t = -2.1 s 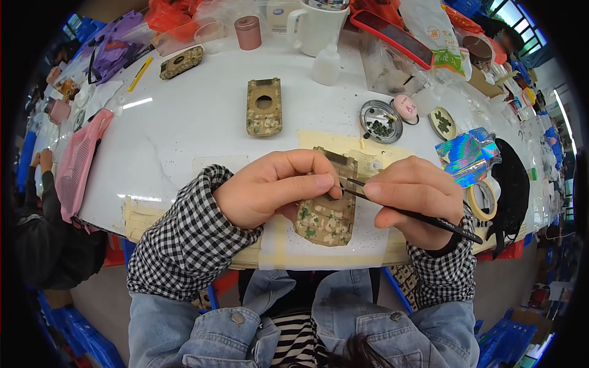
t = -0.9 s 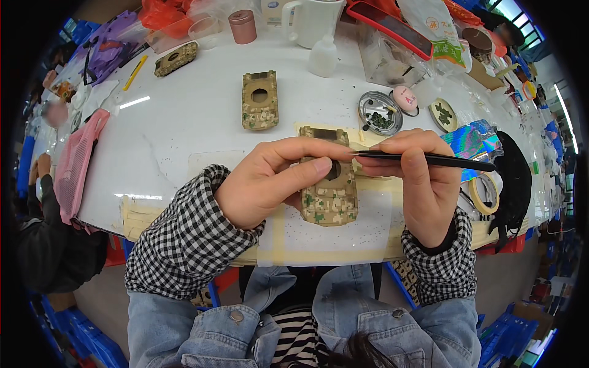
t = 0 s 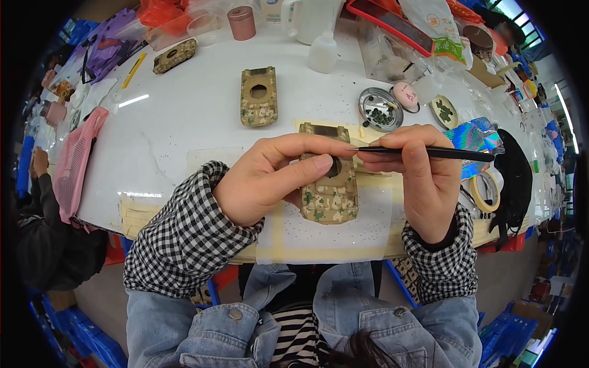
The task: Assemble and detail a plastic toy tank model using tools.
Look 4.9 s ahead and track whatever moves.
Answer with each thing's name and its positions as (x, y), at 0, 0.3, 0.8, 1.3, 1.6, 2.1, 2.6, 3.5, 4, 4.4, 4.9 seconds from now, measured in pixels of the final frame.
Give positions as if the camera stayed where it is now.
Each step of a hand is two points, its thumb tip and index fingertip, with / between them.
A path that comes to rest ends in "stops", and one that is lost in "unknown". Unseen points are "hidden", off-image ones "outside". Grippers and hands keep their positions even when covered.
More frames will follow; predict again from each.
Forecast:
black tweezers: (423, 153) (423, 152) (423, 152) (423, 151) (423, 151) (423, 151) (416, 170) (414, 173) (413, 173) (414, 176) (411, 208)
left hand: (323, 163)/(342, 155) (322, 163)/(341, 156) (323, 163)/(342, 155) (324, 164)/(343, 156) (323, 164)/(342, 157) (323, 162)/(342, 156) (318, 151)/(341, 149) (315, 148)/(340, 147) unknown

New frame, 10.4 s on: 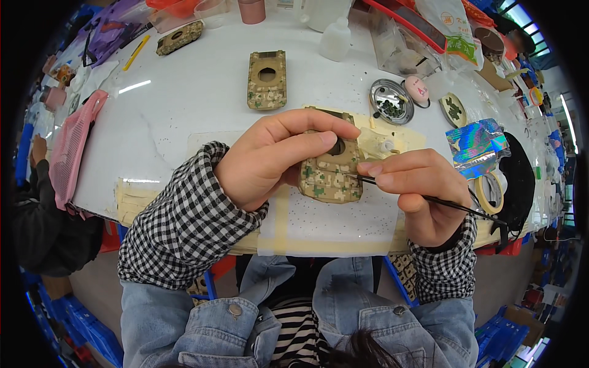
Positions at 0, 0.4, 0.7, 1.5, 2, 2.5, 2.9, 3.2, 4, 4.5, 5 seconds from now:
camouflage toy tank hull: (331, 158) (329, 154) (321, 144) (326, 151) (328, 157) (328, 157) (318, 138) (304, 105) (309, 95) (309, 98) (309, 101)
black tweezers: hidden (467, 161) (441, 156) (453, 168) (425, 163) (425, 163) (456, 158) (433, 159) (378, 219) (377, 219) (392, 210)
thin glue applicator stick: hidden (396, 151) (396, 151) (417, 159) (387, 158) (386, 157) (418, 139) (390, 143) stops
left hand: (329, 137)/(351, 136) (326, 132)/(349, 131) (315, 120)/(340, 114) (326, 129)/(333, 92) (330, 137)/(340, 97) (329, 139)/(338, 99) (312, 116)/(321, 89) (288, 85)/(303, 74) (289, 84)/(304, 75) unknown

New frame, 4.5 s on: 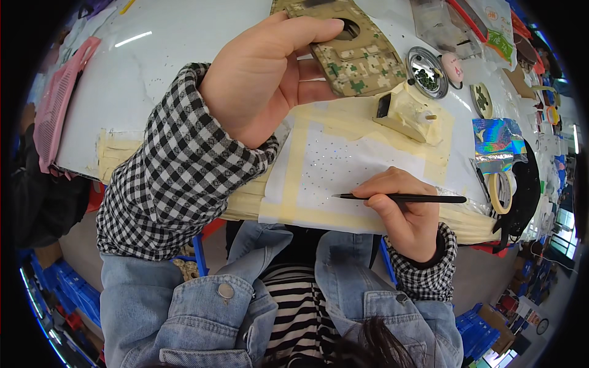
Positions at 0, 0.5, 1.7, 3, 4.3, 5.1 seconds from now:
camouflage toy tank hull: (351, 42) (351, 45) (384, 145) hidden (362, 120) (360, 141)
black tweezers: (401, 198) (421, 191) (477, 141) (465, 206) (495, 186) (487, 188)
right hand: (367, 200)/(363, 195) (400, 188)/(388, 185) (468, 139)/(438, 114) (421, 212)/(421, 161) (460, 190)/(445, 161) (437, 198)/(431, 172)

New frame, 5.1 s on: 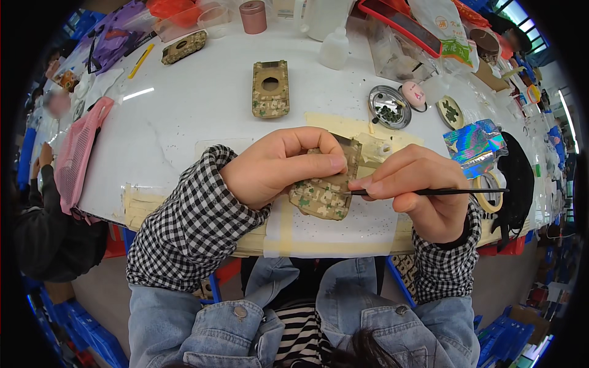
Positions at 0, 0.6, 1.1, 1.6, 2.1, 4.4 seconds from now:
black tweezers: (428, 191) (427, 194) (425, 197) (413, 216) (416, 212) (419, 210)
left hand: (340, 160)/(338, 168) (340, 161)/(339, 168) (335, 148)/(338, 161) (330, 142)/(336, 156) (332, 140)/(335, 154) unknown
right hand: (384, 210)/(377, 192) (381, 214)/(376, 191) (384, 217)/(375, 188) (368, 228)/(365, 194) (370, 227)/(365, 192) (373, 227)/(370, 193)

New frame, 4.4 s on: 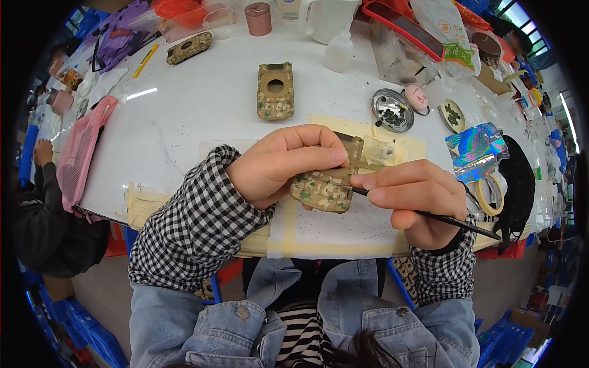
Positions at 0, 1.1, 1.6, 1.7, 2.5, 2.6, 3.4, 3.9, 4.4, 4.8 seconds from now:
camouflage toy tank hull: hidden (328, 177) (327, 177) (327, 177) (320, 154) (319, 148) (225, 83) (244, 85) stops
black tweezers: (421, 212) (422, 210) (422, 211) (422, 211) (460, 177) (461, 174) (478, 138) (469, 132) (472, 125) (468, 131)
camouflage toy tank hull: (189, 48) (189, 48) (189, 48) (189, 48) (189, 48) (189, 48) (189, 48) (189, 48) (194, 52) (163, 38)
right hand: (376, 228)/(373, 195) (376, 226)/(373, 195) (375, 225)/(372, 195) (375, 225)/(371, 195) (457, 191)/(431, 150) (463, 181)/(439, 141) (468, 113)/(455, 98) (457, 108)/(447, 98) (463, 106)/(453, 103) (455, 107)/(451, 112)

